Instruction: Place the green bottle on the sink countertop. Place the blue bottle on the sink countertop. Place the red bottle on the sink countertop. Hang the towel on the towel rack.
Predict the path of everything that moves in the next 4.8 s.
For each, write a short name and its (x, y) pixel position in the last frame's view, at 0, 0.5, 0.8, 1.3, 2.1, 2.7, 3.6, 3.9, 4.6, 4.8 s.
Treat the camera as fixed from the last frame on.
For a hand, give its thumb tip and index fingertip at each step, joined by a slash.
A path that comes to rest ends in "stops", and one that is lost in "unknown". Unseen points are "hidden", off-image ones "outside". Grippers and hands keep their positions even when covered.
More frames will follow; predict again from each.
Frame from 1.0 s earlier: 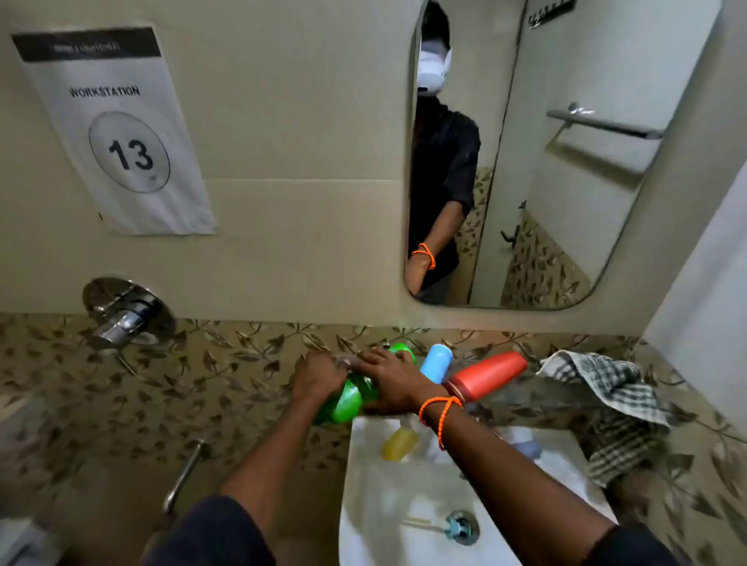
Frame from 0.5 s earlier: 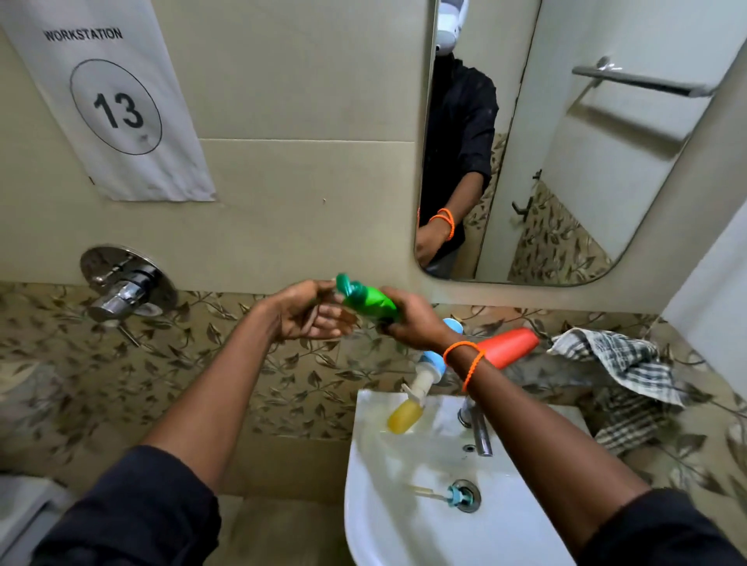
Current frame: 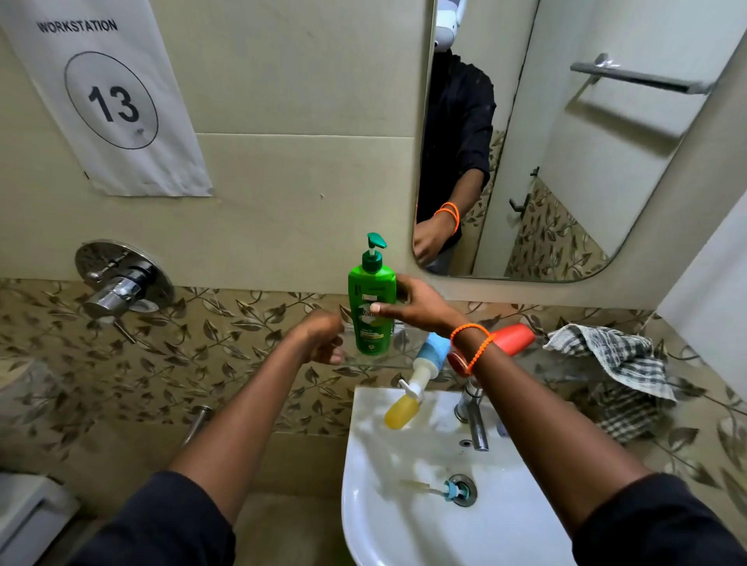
blue bottle with white pump: (430, 357) (432, 334) (445, 319) (482, 312) stops
red bottle: (496, 344) (496, 344) (496, 344) (493, 348) (517, 316) (512, 305) stops
checkered towel: (616, 371) (616, 371) (616, 371) (616, 371) (616, 371) (605, 368) (743, 455) outside outside outside
left hand: (337, 326)/(346, 335) (413, 315)/(425, 345) (413, 319)/(424, 347) (449, 369)/(452, 382) (516, 384)/(510, 376) (570, 365)/(573, 360) (702, 343)/(704, 337) outside outside outside
right hand: (373, 312)/(378, 288) (432, 347)/(423, 322) (424, 329)/(433, 302) (485, 381)/(462, 341) (505, 329)/(503, 301) (620, 309)/(612, 305) outside unknown

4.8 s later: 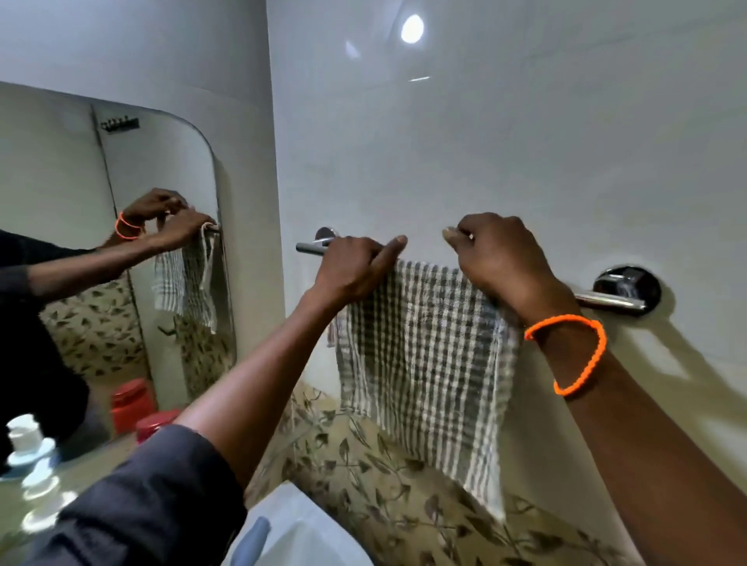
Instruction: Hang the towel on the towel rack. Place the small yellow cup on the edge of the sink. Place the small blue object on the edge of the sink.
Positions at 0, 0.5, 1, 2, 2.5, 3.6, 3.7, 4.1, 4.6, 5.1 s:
checkered towel: (426, 368) (422, 356) (428, 351) (432, 351) (427, 339) (427, 339) (427, 339) (427, 339) (427, 339) hidden
small blue-grey tube: (251, 543) (251, 543) (251, 543) (251, 543) (251, 543) (251, 543) (251, 543) (251, 543) (253, 537) (259, 516)
left hand: (402, 232)/(371, 272) (386, 224)/(375, 267) (396, 227)/(359, 264) (381, 221)/(358, 255) (260, 349)/(260, 366) outside outside outside (252, 545)/(243, 526) outside
right hand: (449, 228)/(459, 247) (432, 230)/(452, 256) (450, 241)/(466, 261) (487, 249)/(498, 238) (289, 357)/(298, 359) outside outside (234, 558)/(227, 552) (262, 530)/(248, 526) (264, 541)/(273, 522)

